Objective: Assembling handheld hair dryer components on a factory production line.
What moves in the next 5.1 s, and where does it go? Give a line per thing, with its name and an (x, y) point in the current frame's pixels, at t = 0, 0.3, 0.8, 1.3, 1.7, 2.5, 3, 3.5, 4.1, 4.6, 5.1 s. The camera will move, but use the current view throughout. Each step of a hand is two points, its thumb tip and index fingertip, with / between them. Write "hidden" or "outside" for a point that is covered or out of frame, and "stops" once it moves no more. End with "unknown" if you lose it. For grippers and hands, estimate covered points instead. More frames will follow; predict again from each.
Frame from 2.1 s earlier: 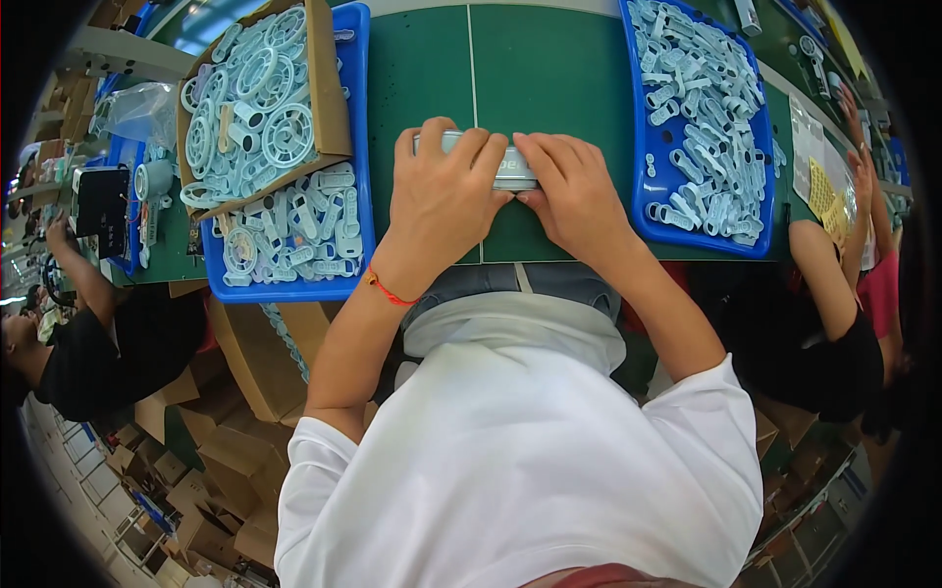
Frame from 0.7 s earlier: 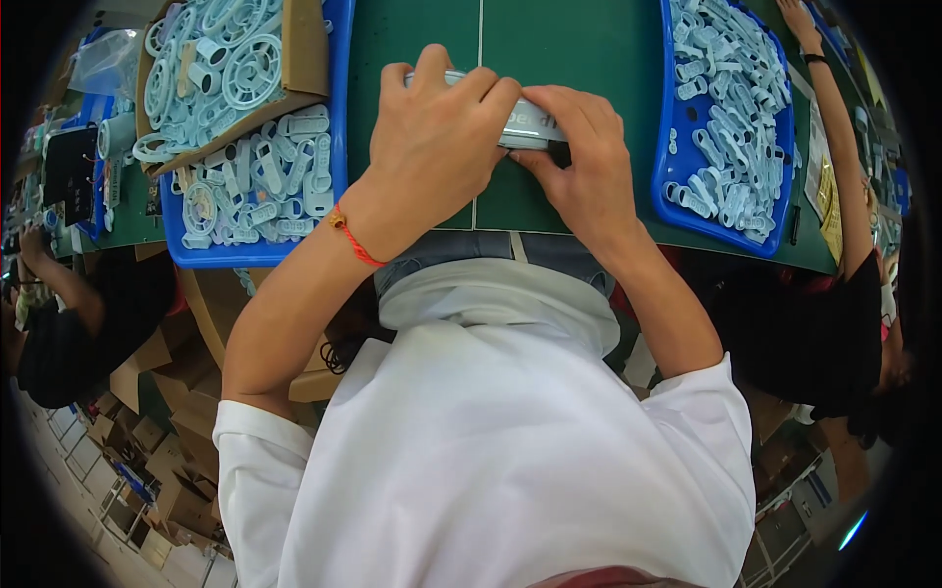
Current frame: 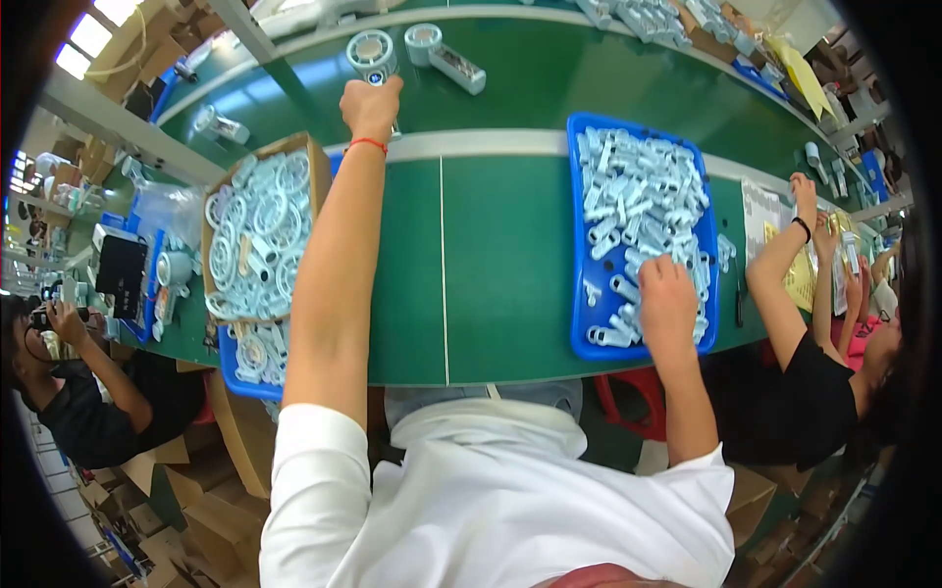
light blue handheld dryer body: (374, 73) (429, 108) stops
light blue handheld dryer body: (446, 59) (446, 59) (429, 43) (435, 292) (485, 280) (493, 282) (529, 295) (470, 329) (470, 326) (448, 303) (490, 52)
small light blue handle cover: hidden hidden (515, 283) (521, 295) (507, 313) (499, 316) hidden hidden hidden hidden (492, 61)
left hand: (397, 84)/(372, 91) (462, 47)/(402, 53) (472, 33)/(424, 31) (470, 321)/(431, 281) (519, 347)/(474, 271) (502, 339)/(479, 281) (444, 315)/(441, 292) (477, 343)/(471, 303) (469, 345)/(473, 311) (465, 340)/(406, 284) (507, 76)/(470, 67)
right hand: (648, 283)/(647, 278) (656, 292)/(653, 273) (525, 280)/(516, 257) (527, 312)/(521, 284) (508, 319)/(511, 294) (497, 323)/(500, 301) (478, 304)/(488, 288) (485, 343)/(469, 296) (500, 345)/(485, 305) (488, 347)/(489, 294) (623, 277)/(623, 267)

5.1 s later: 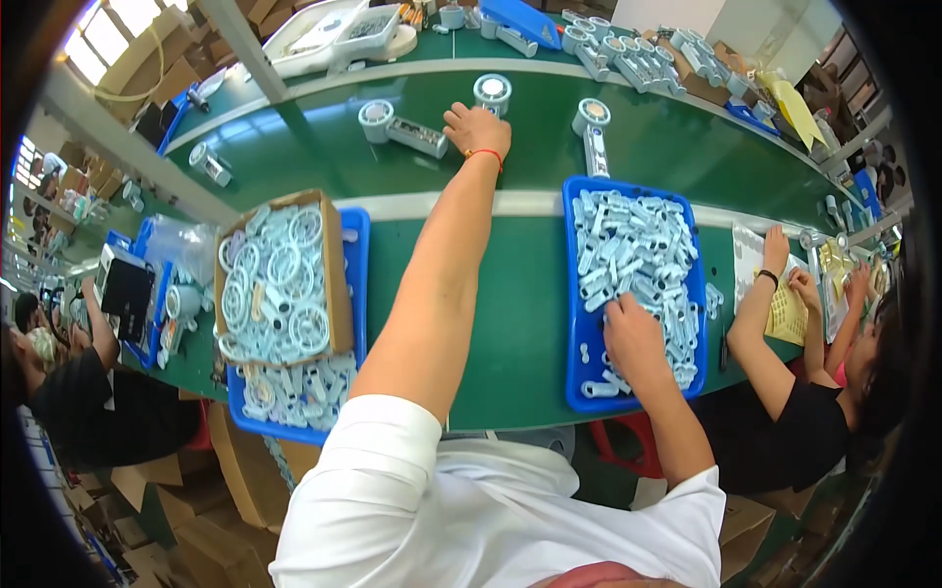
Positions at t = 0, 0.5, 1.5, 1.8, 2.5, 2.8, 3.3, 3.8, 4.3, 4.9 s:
light blue handheld dryer body: (492, 101) (685, 156) stops
light blue handheld dryer body: (400, 129) (429, 99) (481, 335) (477, 332) (491, 349) (514, 367) (471, 386) (476, 382) (464, 379) (490, 107)
small light blue handle cover: (493, 110) (687, 168) stops
left hand: (507, 126)/(472, 115) (455, 115)/(419, 122) (505, 388)/(470, 326) (499, 380)/(464, 325) (492, 391)/(457, 316) (443, 370)/(448, 361) (479, 393)/(476, 356) (475, 387)/(482, 354) (478, 381)/(430, 336) (511, 123)/(479, 118)
right hand: (614, 324)/(614, 315) (517, 355)/(514, 348) (503, 368)/(503, 348) (496, 365)/(504, 348) (473, 377)/(479, 332) (478, 367)/(485, 347) (493, 391)/(477, 346) (505, 383)/(491, 351) (489, 395)/(494, 347) (617, 384)/(617, 364)

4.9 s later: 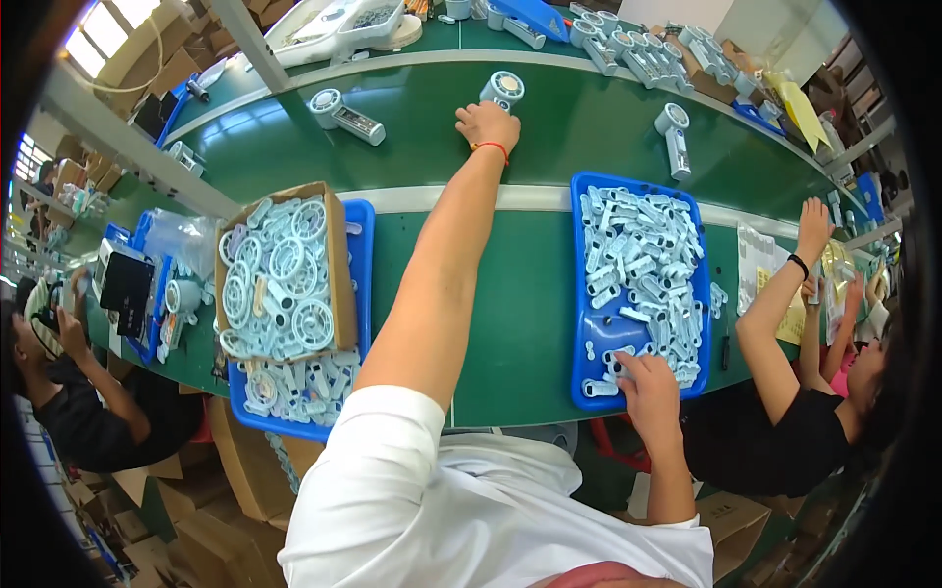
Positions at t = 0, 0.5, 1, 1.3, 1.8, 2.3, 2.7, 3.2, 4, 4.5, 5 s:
light blue handheld dryer body: (499, 100) (775, 186) stops
light blue handheld dryer body: (346, 116) (369, 100) (380, 213) (404, 356) (454, 339) (485, 334) (487, 338) (490, 338) (512, 357) (511, 371) (468, 382)
small light blue handle cover: hidden hidden hidden hidden (488, 384) (500, 379) (502, 381) (504, 379) (512, 389) hidden hidden
left hand: (519, 116)/(486, 110) (376, 101)/(349, 112) unknown
right hand: (622, 382)/(623, 363) (625, 363)/(624, 347) (620, 355)/(618, 335) (613, 332)/(602, 320) (507, 370)/(498, 340) (510, 368)/(512, 340) (508, 368)/(512, 350) (504, 369)/(514, 355) (491, 377)/(496, 336) (479, 368)/(477, 348) (496, 381)/(489, 343)

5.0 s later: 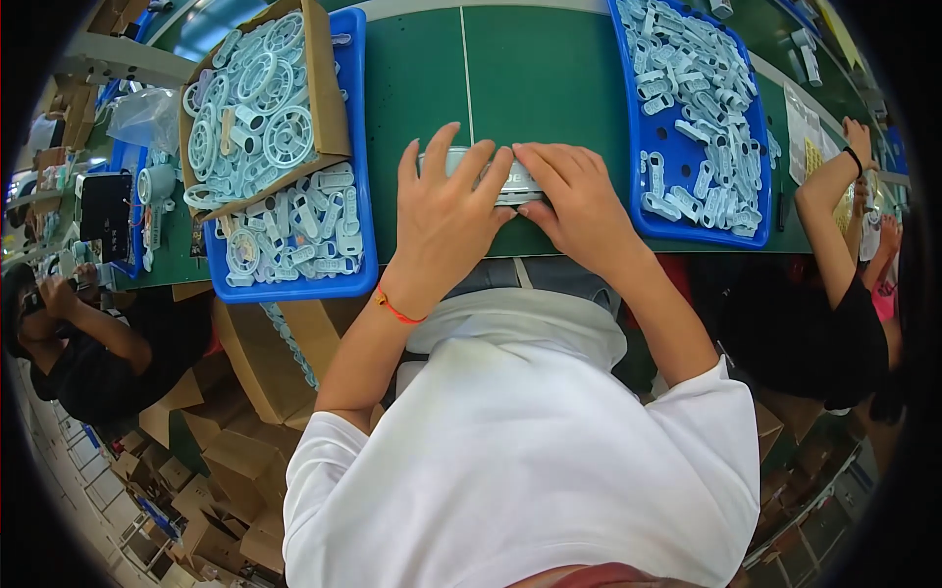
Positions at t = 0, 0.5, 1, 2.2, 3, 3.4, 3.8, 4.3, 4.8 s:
light blue handheld dryer body: (500, 175) (500, 172) (496, 177) outside stops
light blue handheld dryer body: (154, 31) (154, 31) (154, 31) (154, 31) outside (457, 136) (467, 134) (496, 137) (539, 143)
small light blue handle cover: hidden hidden hidden hidden hidden (668, 146) (668, 139) (564, 167) (563, 187)
left hand: (502, 206)/(510, 153) (498, 208)/(507, 158) (499, 208)/(509, 157) outside outside (510, 161)/(452, 122) (505, 176)/(451, 131) (552, 204)/(499, 138) (580, 224)/(523, 131)
right hand: (529, 206)/(518, 151) (533, 210)/(520, 155) (534, 210)/(519, 155) (685, 208)/(684, 195) (664, 181)/(672, 154) (675, 159)/(668, 127) (653, 150)/(650, 113) (568, 189)/(558, 146) (569, 195)/(571, 170)

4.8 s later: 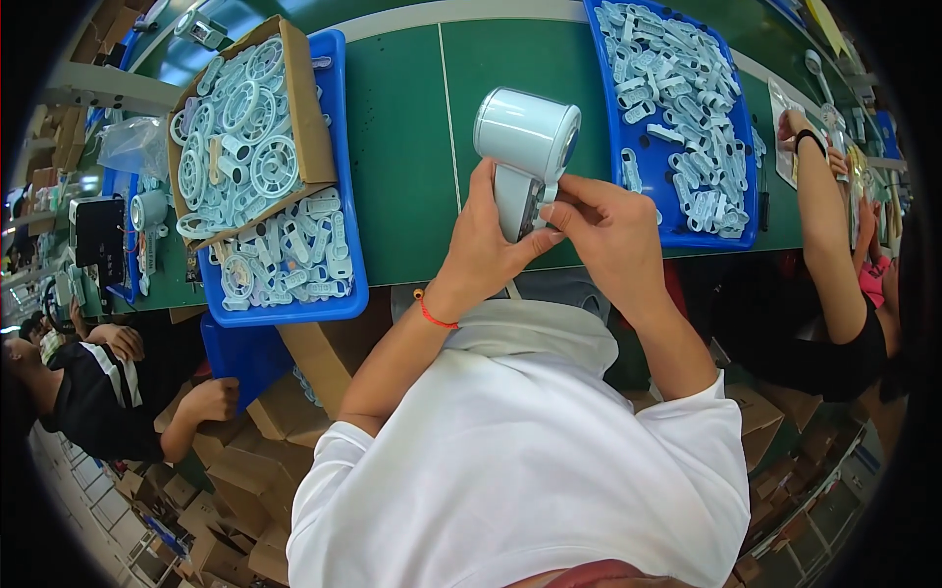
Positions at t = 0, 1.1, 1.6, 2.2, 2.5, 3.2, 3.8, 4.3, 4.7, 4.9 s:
light blue handheld dryer body: (521, 159) (531, 160) (548, 168) (490, 197) (496, 193) (495, 198) outside outside stops
light blue handheld dryer body: (202, 29) (202, 29) (202, 29) (202, 29) (202, 29) (202, 29) (202, 29) (202, 29) outside outside
small light blue handle cover: (545, 203) (537, 198) hidden hidden hidden hidden (534, 5) outside stops
small light blue handle cover: hidden hidden hidden hidden hidden hidden (633, 175) (693, 160) (616, 146) (585, 135)
left hand: (564, 238)/(504, 147) (536, 232)/(510, 161) (453, 200)/(459, 188) (504, 229)/(497, 173) (495, 221)/(500, 172) (499, 225)/(498, 178) (551, 14)/(510, 2) outside outside outside
right hand: (550, 211)/(552, 185) (528, 207)/(526, 159) (489, 189)/(499, 166) (526, 220)/(503, 163) (528, 218)/(512, 168) (526, 220)/(513, 176) (637, 182)/(641, 161) (683, 161)/(676, 127) (616, 151)/(602, 112) (585, 143)/(571, 108)

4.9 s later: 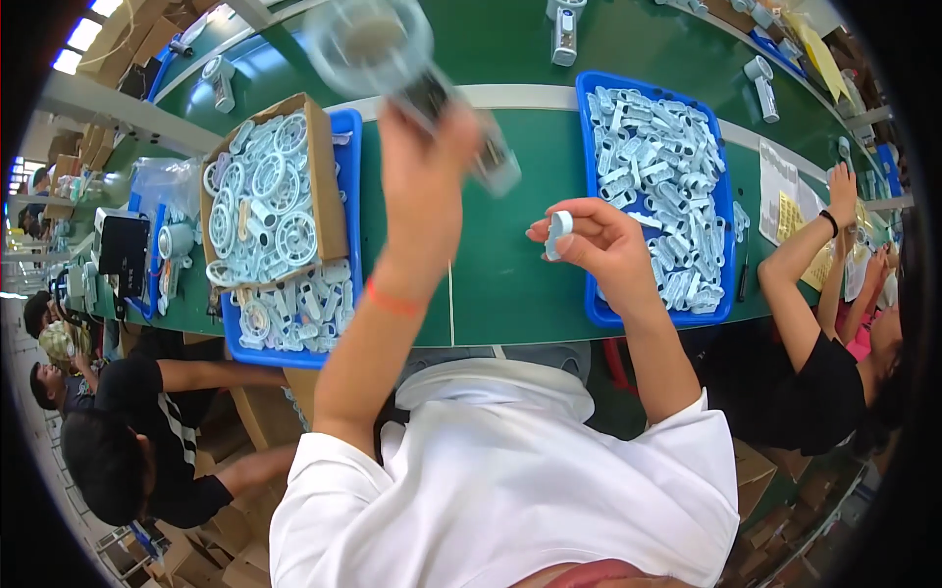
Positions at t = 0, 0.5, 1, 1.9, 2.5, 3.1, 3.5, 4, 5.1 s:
light blue handheld dryer body: (409, 81) (485, 239) (491, 244) (498, 244) (507, 243) (525, 268) (485, 283) (488, 285) (510, 14)
small light blue handle cover: (558, 235) (508, 280) (506, 284) (510, 285) (511, 283) hidden hidden hidden (508, 22)
left hand: (474, 112)/(426, 74) (516, 308)/(471, 235) (511, 303)/(471, 244) (518, 308)/(485, 247) (515, 306)/(490, 246) (480, 345)/(488, 341) (490, 314)/(483, 268) (488, 310)/(487, 272) (534, 37)/(501, 34)
right hand: (556, 243)/(548, 209) (515, 289)/(515, 264) (509, 286)/(517, 275) (510, 291)/(521, 280) (502, 291)/(506, 263) (483, 277)/(489, 257) (516, 306)/(493, 255) (514, 304)/(496, 266) (634, 233)/(625, 215)

